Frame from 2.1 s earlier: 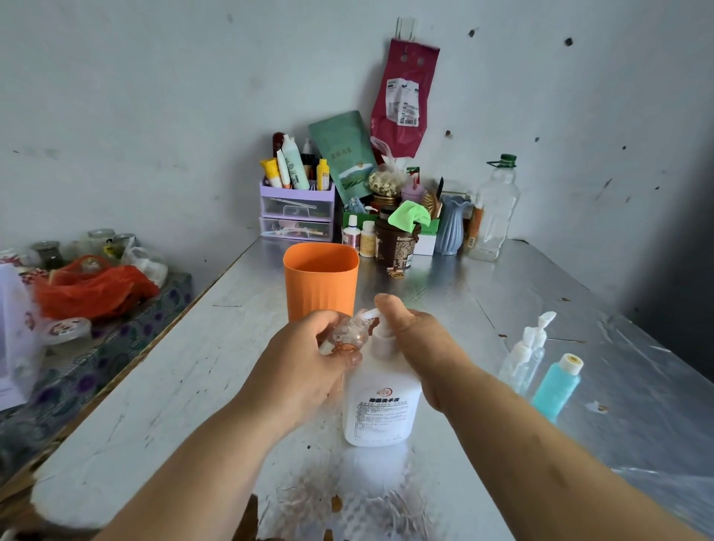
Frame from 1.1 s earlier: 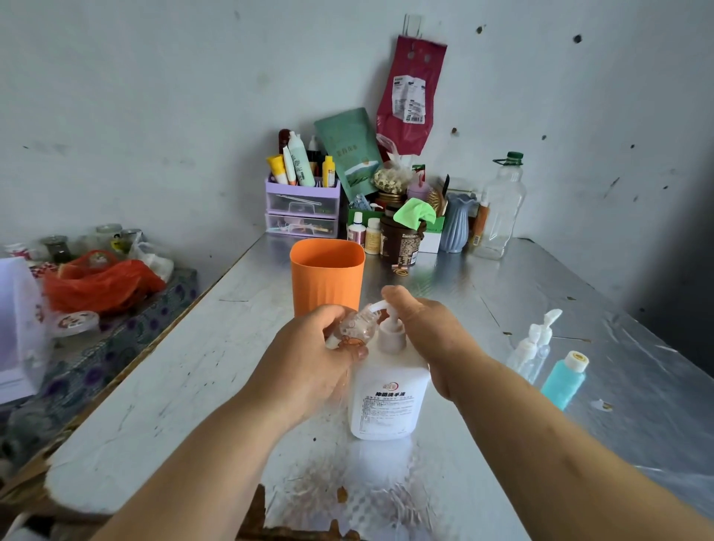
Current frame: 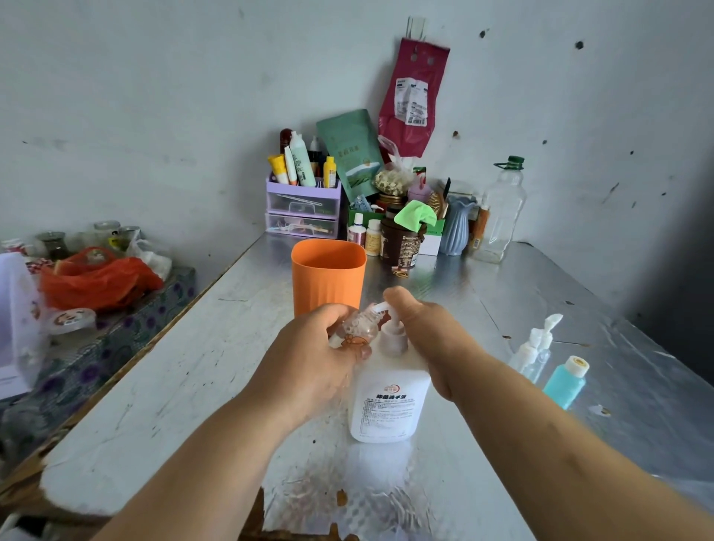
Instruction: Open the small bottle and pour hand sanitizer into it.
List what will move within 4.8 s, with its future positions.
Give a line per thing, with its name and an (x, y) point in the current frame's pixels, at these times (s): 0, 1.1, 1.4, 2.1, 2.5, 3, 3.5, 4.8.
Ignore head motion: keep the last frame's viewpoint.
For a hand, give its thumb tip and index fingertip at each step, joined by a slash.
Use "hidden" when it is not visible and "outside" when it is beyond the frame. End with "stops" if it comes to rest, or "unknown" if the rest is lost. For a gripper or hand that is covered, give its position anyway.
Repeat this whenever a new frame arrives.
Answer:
small clear bottle: (355, 329) (340, 348) (331, 350) (292, 391) (306, 398) (308, 401) stops
white hand sanitizer pump bottle: (390, 385) (391, 391) (386, 389) (339, 356) (331, 343) stops
small white bottle cap: hidden hidden hidden (423, 379) (423, 379) (422, 380) (329, 373) (309, 378)
left hand: (370, 343)/(366, 315) (355, 347)/(350, 324) (342, 353)/(342, 334) (310, 389)/(291, 367) (319, 400)/(304, 369) (322, 406)/(310, 374) (326, 410)/(314, 376) (326, 409)/(310, 368)
right hand: (382, 293)/(382, 319) (371, 370)/(386, 331) (377, 396)/(401, 344) (337, 361)/(372, 334) (385, 369)/(399, 335) (433, 385)/(415, 365) (334, 376)/(337, 360) (306, 378)/(310, 364)

